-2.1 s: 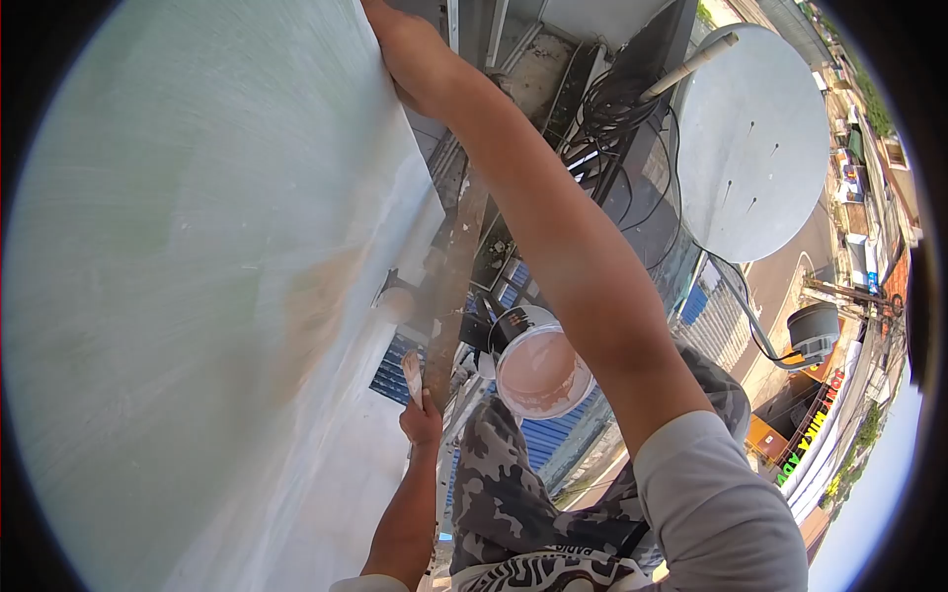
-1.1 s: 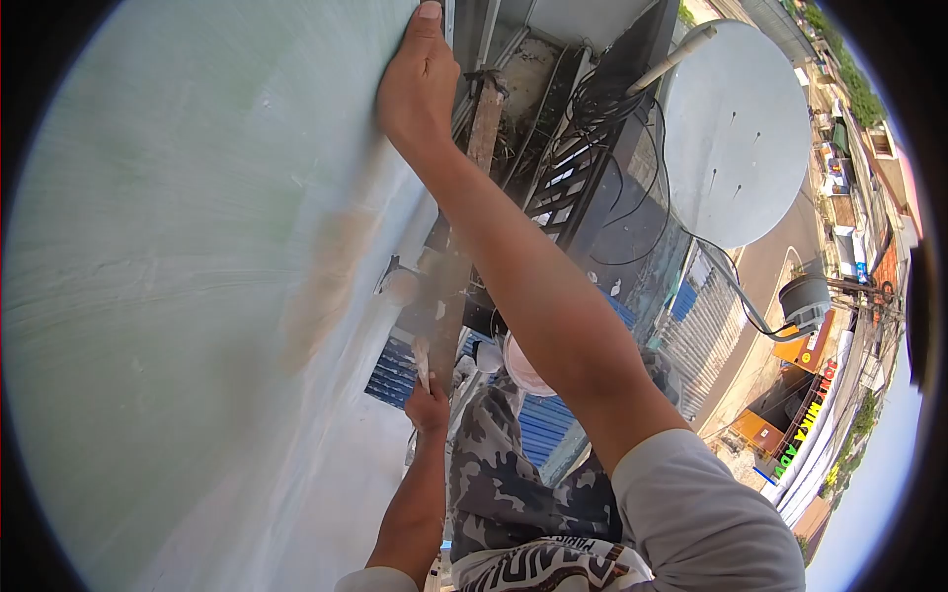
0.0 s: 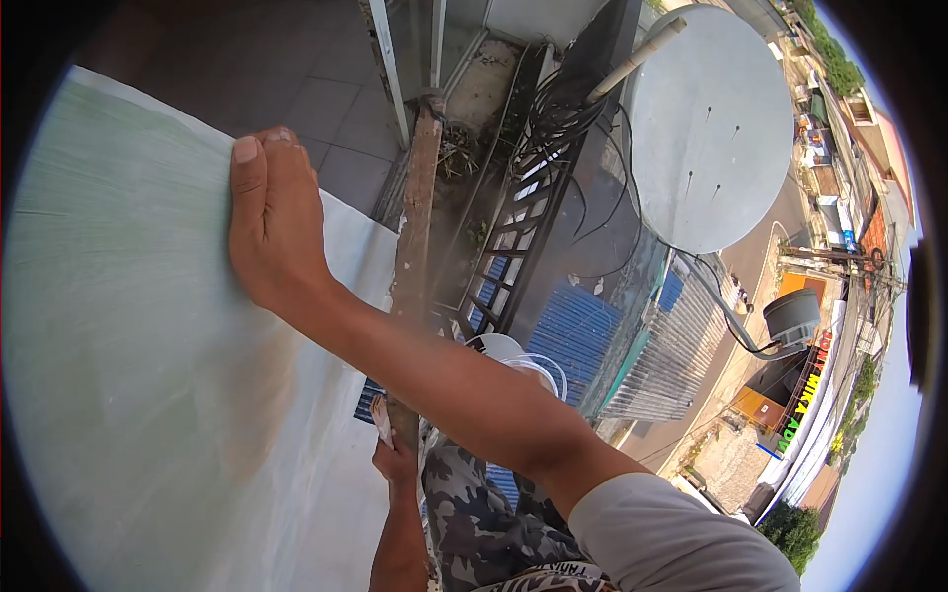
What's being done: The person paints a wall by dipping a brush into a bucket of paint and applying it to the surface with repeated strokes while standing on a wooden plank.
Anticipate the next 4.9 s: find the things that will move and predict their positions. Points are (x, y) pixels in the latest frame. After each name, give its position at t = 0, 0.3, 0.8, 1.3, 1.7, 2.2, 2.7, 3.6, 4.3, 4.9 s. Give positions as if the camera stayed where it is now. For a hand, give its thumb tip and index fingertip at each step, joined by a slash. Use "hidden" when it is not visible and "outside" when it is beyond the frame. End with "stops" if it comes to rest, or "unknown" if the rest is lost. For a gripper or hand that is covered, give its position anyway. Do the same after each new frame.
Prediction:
paint-covered flat brush: (382, 422) (384, 418) (386, 416) (386, 413) (385, 412) (396, 417) (406, 418) (507, 385) (516, 251) (511, 244)
left hand: (393, 432)/(388, 432) (395, 427)/(392, 428) (397, 430)/(393, 432) (398, 426)/(393, 425) (405, 427)/(394, 421) (407, 428)/(388, 413) (414, 431)/(392, 409) (421, 432)/(389, 415) (417, 428)/(391, 413) (390, 414)/(399, 430)
right hand: (242, 146)/(240, 171) (251, 139)/(250, 168) (272, 144)/(269, 168) (312, 184)/(316, 160) (402, 438)/(412, 428) (397, 441)/(413, 429) (403, 436)/(410, 436) (518, 421)/(522, 403) (536, 259)/(539, 249) (532, 253)/(535, 246)

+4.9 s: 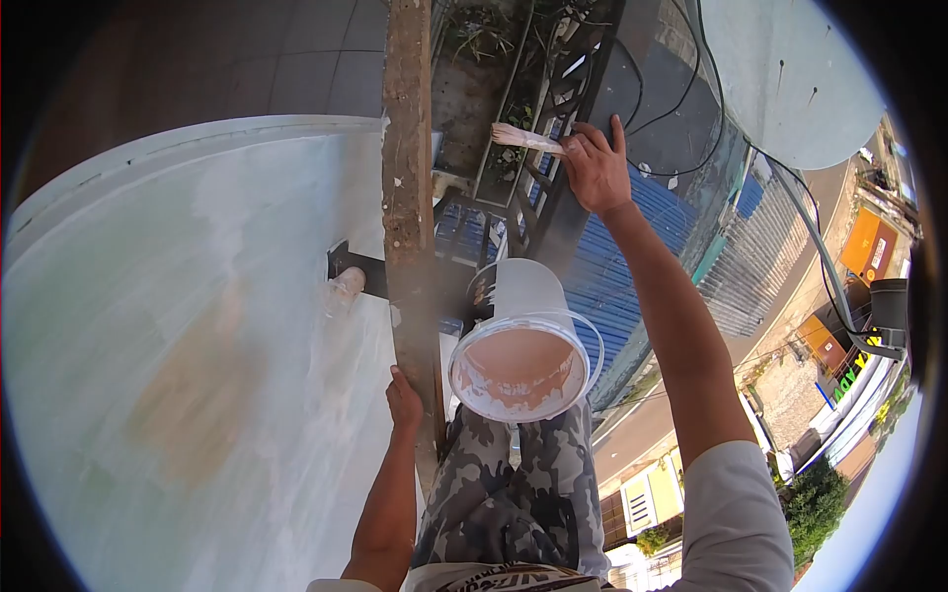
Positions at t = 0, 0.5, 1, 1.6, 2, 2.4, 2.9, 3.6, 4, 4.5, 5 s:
paint-covered flat brush: (530, 141) (527, 140) (531, 144) (529, 145) (605, 183) (659, 378) (559, 468) (538, 454) (522, 398) (540, 453) (568, 425)
right hand: (564, 153)/(566, 142) (559, 154)/(562, 143) (564, 158)/(568, 146) (556, 163)/(564, 148) (618, 221)/(629, 208) (636, 407)/(662, 400) (563, 497)/(576, 475) (568, 463)/(576, 454) (540, 395)/(549, 393) (583, 473)/(581, 456) (608, 458)/(592, 448)

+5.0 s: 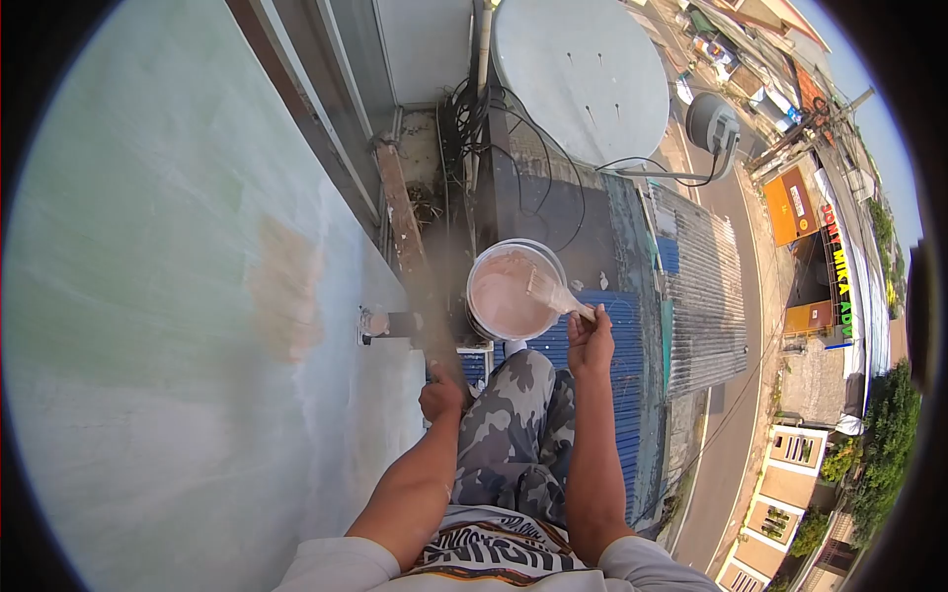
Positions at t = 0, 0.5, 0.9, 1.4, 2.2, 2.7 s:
paint-covered flat brush: (558, 297) (548, 300) (522, 285) (542, 293) (375, 85) hidden
right hand: (603, 306)/(588, 307) (594, 295)/(581, 298) (528, 271)/(536, 275) (584, 283)/(574, 290) (453, 88)/(434, 94) unknown

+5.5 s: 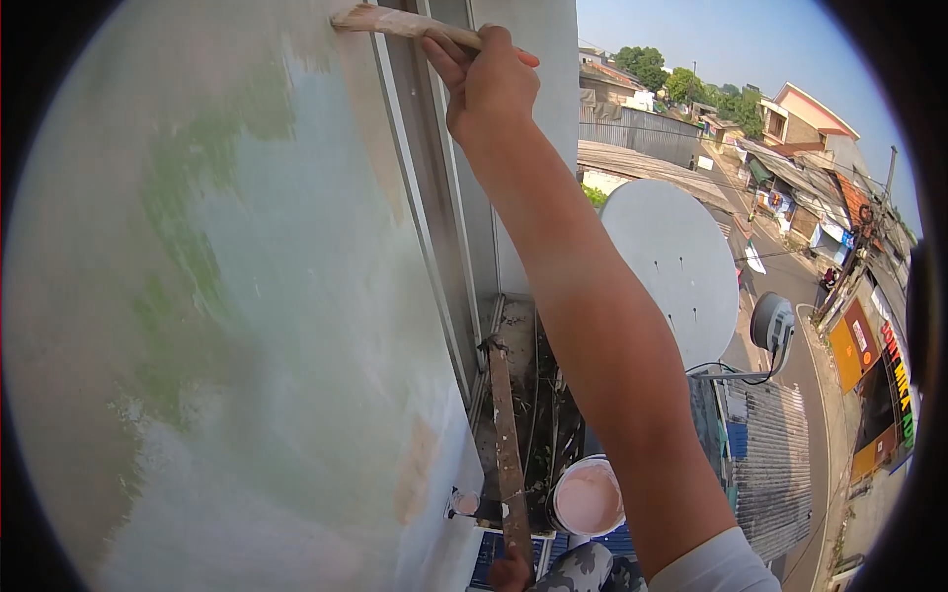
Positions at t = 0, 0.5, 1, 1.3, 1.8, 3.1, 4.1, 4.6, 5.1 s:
paint-covered flat brush: (407, 24) (480, 359) (477, 332) (475, 315) (412, 156) hidden hidden (469, 361) (465, 360)
right hand: (489, 30)/(480, 44) (509, 335)/(501, 353) (513, 41)/(487, 53) (516, 298)/(502, 312) (476, 87)/(466, 115) (482, 7)/(455, 14) outside (502, 331)/(490, 343) outside/(458, 11)

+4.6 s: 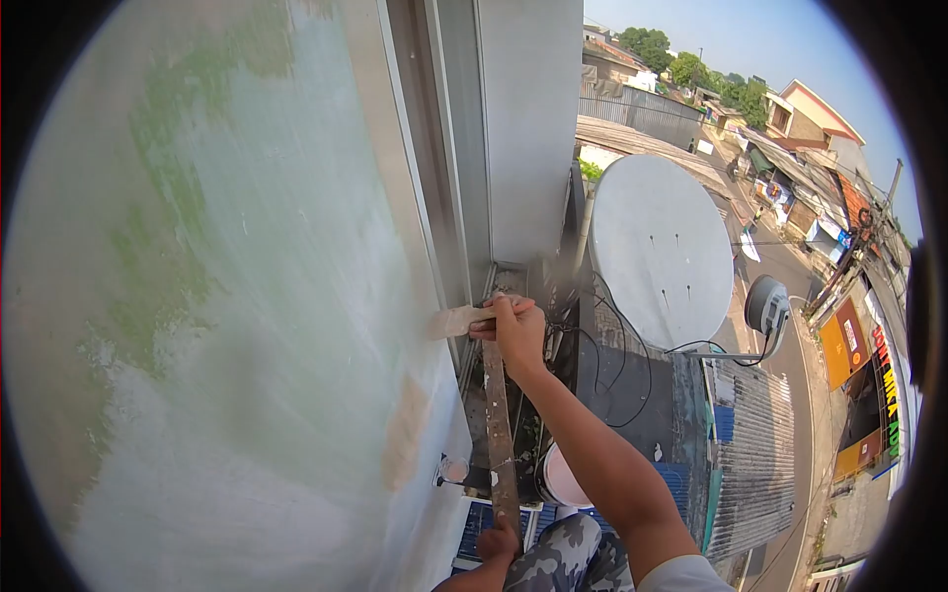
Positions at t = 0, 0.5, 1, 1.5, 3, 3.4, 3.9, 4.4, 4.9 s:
paint-covered flat brush: (464, 318) (460, 316) (455, 314) (458, 280) (470, 308) (464, 225) (520, 372) (598, 457) (582, 471)
right hand: (499, 287)/(486, 300) outside (485, 287)/(473, 301) (507, 271)/(486, 275) (507, 296)/(491, 304) (505, 221)/(485, 223) (560, 363)/(545, 368) (610, 446)/(613, 446) (593, 458)/(597, 462)

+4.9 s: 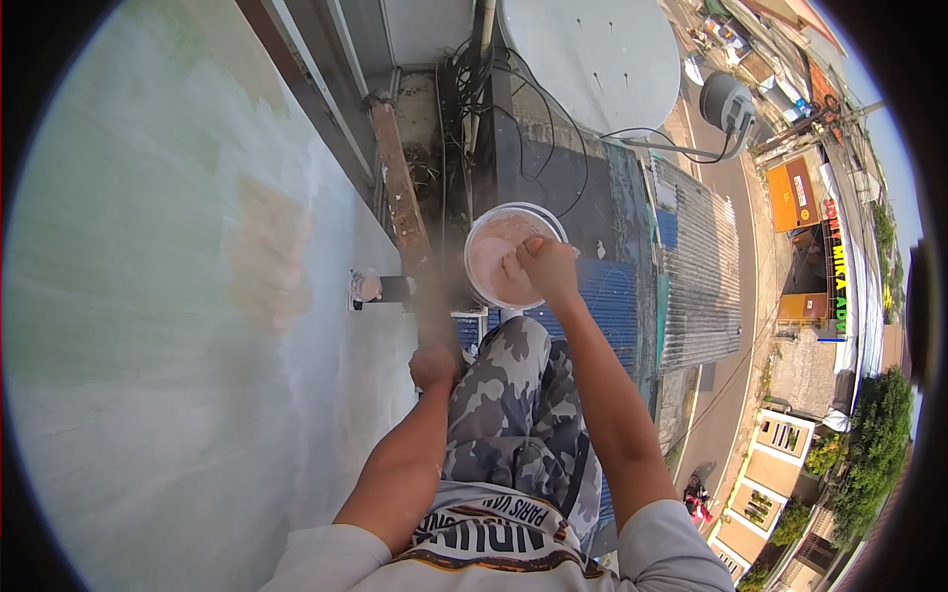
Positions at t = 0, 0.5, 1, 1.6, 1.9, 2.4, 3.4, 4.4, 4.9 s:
paint-covered flat brush: (514, 263) (560, 275) (546, 239) hidden outside hidden hidden outside outside
right hand: (524, 245)/(532, 251) (595, 272)/(586, 274) (588, 246)/(575, 245) unknown

